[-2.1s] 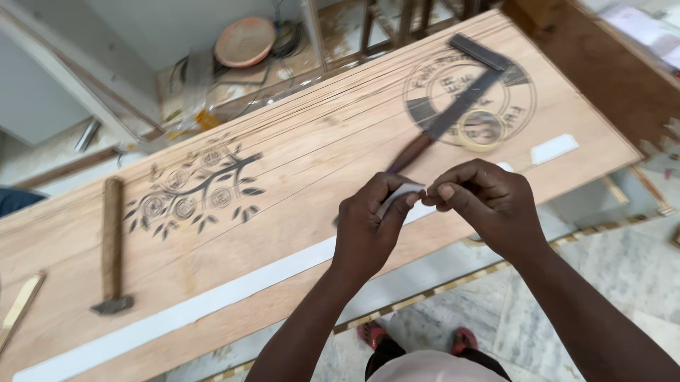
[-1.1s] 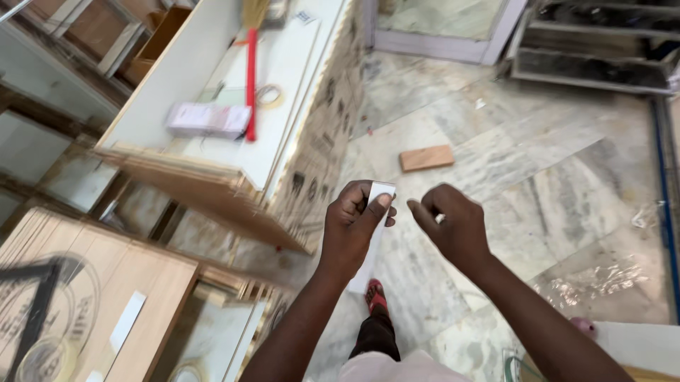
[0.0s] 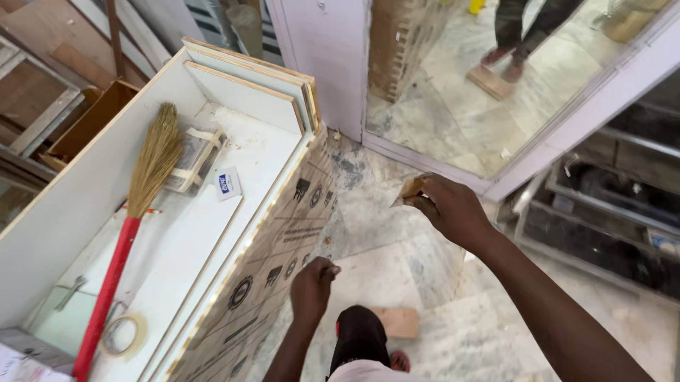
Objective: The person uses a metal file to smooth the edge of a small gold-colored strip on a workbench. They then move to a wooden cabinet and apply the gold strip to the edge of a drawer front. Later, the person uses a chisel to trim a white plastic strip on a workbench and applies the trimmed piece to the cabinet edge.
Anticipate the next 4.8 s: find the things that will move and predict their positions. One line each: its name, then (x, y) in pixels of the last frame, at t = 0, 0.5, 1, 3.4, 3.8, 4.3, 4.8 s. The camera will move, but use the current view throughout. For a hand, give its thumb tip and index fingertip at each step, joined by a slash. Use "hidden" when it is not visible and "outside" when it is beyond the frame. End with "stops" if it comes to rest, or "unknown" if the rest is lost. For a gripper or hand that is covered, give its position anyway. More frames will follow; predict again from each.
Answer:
short gold strip with white backing: (407, 192) (359, 72) (312, 81) (318, 125) (317, 120) (311, 107) (315, 117)
left hand: (335, 266)/(330, 269) (317, 150)/(313, 158) (317, 125)/(313, 123) unknown
right hand: (411, 202)/(415, 192) (363, 85)/(363, 78) (323, 98)/(323, 93) (325, 128)/(322, 115) (322, 125)/(320, 109) stops

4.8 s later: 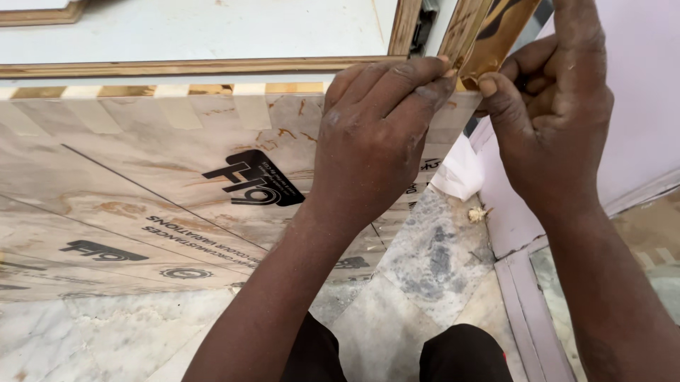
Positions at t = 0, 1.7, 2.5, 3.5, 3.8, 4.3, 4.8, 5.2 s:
short gold strip with white backing: (499, 32) (490, 72) outside outside outside outside outside outside
right hand: (488, 97)/(556, 18) (491, 78)/(524, 59) (494, 66)/outside (493, 81)/outside (494, 69)/outside (480, 75)/outside (486, 79)/outside (495, 90)/outside

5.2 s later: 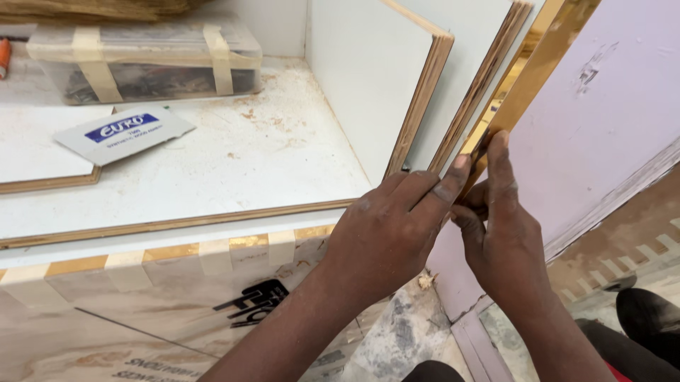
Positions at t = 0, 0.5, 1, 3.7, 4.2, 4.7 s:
short gold strip with white backing: (520, 98) (520, 97) (525, 107) (437, 201) (437, 199) (460, 175)
left hand: (446, 212)/(461, 157) (497, 87)/outside (538, 71)/outside unknown
right hand: (456, 208)/(508, 139) (451, 212)/(505, 138) (456, 214)/(506, 143) (451, 216)/(470, 190) (451, 212)/(464, 194) (450, 199)/(489, 155)

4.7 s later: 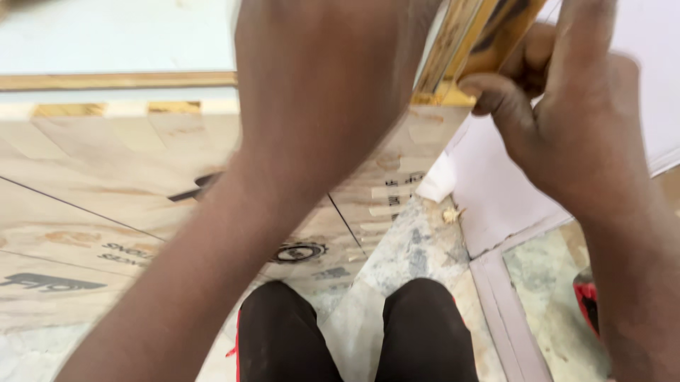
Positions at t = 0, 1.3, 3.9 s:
short gold strip with white backing: (499, 37) outside (457, 85)
left hand: (416, 34)/(407, 25) (484, 89)/outside (424, 73)/(406, 79)
right hand: (478, 82)/outside (509, 92)/outside (466, 105)/(482, 77)

